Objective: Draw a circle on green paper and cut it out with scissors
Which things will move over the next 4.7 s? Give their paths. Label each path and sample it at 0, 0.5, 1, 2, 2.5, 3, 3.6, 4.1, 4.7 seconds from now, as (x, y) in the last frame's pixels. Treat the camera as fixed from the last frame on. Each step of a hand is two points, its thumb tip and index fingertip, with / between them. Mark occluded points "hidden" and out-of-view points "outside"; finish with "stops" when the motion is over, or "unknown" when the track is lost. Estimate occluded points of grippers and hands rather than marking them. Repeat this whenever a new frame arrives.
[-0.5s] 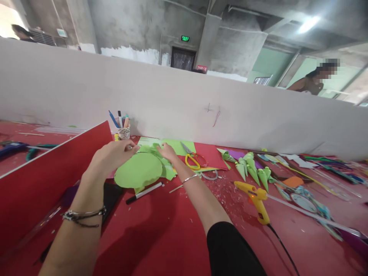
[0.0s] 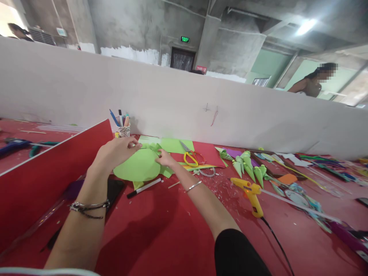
green paper circle cutout: (139, 165) (165, 161) (178, 196) (183, 217) (183, 210) (183, 211) (182, 213) (180, 215) (183, 215)
left hand: (141, 145)/(137, 146) (143, 159)/(135, 147) (160, 194)/(160, 180) (166, 223)/(170, 201) (187, 264)/(192, 227) (186, 273)/(192, 228) outside/(180, 238) outside/(163, 245) outside/(162, 247)
right hand: (155, 160)/(155, 151) (185, 160)/(184, 154) (198, 243)/(192, 201) (199, 212)/(200, 213) (198, 205)/(201, 206) (199, 205)/(201, 205) (200, 205)/(201, 206) (200, 205)/(201, 204) (180, 265)/(174, 242)

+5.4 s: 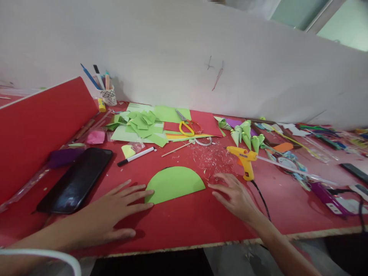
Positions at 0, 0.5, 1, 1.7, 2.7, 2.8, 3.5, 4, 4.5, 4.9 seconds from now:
green paper circle cutout: (175, 184) (172, 183) (181, 198) (173, 194) (169, 192) (169, 192) (164, 187) (184, 177) (227, 152) (189, 169)
left hand: (133, 232)/(154, 206) (166, 203)/(175, 184) (171, 173)/(167, 181) (163, 179)/(151, 186) (163, 174)/(156, 181) (163, 176)/(156, 183) (152, 172)/(141, 182) (154, 162)/(151, 170) (167, 196)/(174, 174) (168, 174)/(175, 176)
right hand: (213, 192)/(209, 186) (181, 197)/(179, 186) (181, 179)/(183, 185) (186, 178)/(187, 183) (169, 174)/(168, 176) (173, 173)/(174, 178) (184, 177)/(183, 177) (200, 170)/(202, 177) (246, 157)/(244, 161) (207, 166)/(209, 176)

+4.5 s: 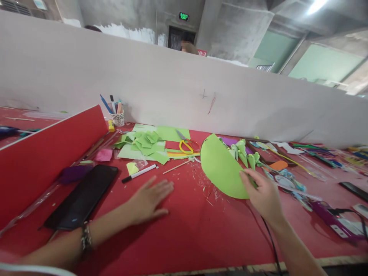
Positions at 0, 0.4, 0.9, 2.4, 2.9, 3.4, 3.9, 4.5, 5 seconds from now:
green paper circle cutout: (223, 169) (189, 185) (178, 187) (177, 224) (176, 224) (174, 226) (171, 228) (173, 221) (173, 220)
left hand: (168, 214)/(176, 191) (170, 189)/(176, 191) (164, 181)/(158, 193) (151, 197)/(163, 189) (169, 200)/(170, 184) (168, 199)/(170, 186) (170, 205)/(173, 188) (165, 205)/(169, 191) (167, 208)/(171, 191)
right hand: (240, 173)/(239, 177) (205, 182)/(208, 192) (192, 184)/(195, 193) (187, 185)/(186, 185) (181, 183)/(186, 192) (182, 189)/(184, 195) (184, 188)/(187, 193) (192, 196)/(188, 191) (194, 199)/(189, 195)

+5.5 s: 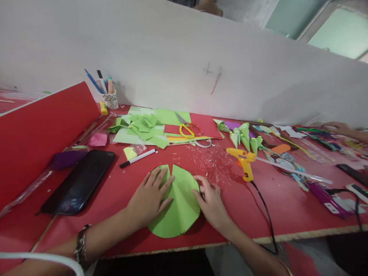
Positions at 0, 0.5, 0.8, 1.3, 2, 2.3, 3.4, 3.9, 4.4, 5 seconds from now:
green paper circle cutout: (174, 202) (177, 203) (176, 201) (174, 195) (174, 195) (175, 195) (190, 194) (192, 187) (180, 184) (182, 176)
green paper half circle: hidden hidden hidden hidden hidden hidden (158, 187) (162, 199) (156, 208) (156, 208)
left hand: (170, 197)/(174, 178) (171, 197)/(174, 178) (171, 196)/(173, 177) (170, 210)/(175, 186) (174, 217)/(177, 190) unknown
right hand: (196, 190)/(193, 180) (197, 196)/(201, 178) (201, 199)/(199, 183) (199, 194)/(198, 177) (199, 193)/(198, 176) (199, 193)/(197, 177) (203, 200)/(203, 183) (207, 191)/(201, 181) (206, 199)/(190, 184) (190, 166)/(194, 171)

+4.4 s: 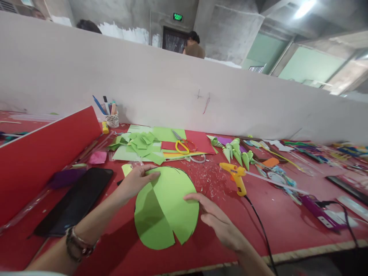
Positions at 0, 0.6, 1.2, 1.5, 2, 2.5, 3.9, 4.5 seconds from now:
green paper circle cutout: (175, 199) (177, 191) (178, 195) (175, 196) (170, 183) (170, 184) (168, 186) (165, 187)
left hand: (162, 172)/(162, 172) (169, 179)/(167, 187) (176, 192)/(164, 206) (178, 201)/(168, 220) (174, 194)/(165, 207) (173, 194)/(165, 206) (169, 196)/(171, 210) (166, 200)/(167, 213)
right hand: (201, 214)/(185, 199) (185, 181)/(189, 186) (177, 181)/(175, 180) (173, 185)/(169, 181) (177, 174)/(172, 175) (175, 176)/(177, 181) (173, 179)/(184, 193) (171, 188)/(186, 209)

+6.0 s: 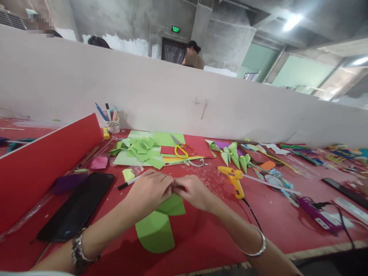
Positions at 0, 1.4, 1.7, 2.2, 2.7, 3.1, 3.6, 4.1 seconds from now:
green paper circle cutout: (172, 204) (174, 201) (177, 189) (175, 185) (179, 211) (183, 203) (175, 199) (176, 195)
left hand: (168, 185)/(167, 188) (173, 186)/(158, 197) (167, 176)/(160, 190) (164, 171)/(166, 178) (170, 191)/(168, 198) (153, 187)/(151, 194) (167, 192)/(168, 199) (162, 194)/(165, 182)
right hand: (173, 188)/(175, 195) (187, 179)/(186, 187) (194, 177)/(188, 178) (186, 183)/(190, 196) (179, 193)/(185, 205) (192, 184)/(200, 198) (184, 197)/(180, 202) (188, 196)/(188, 204)

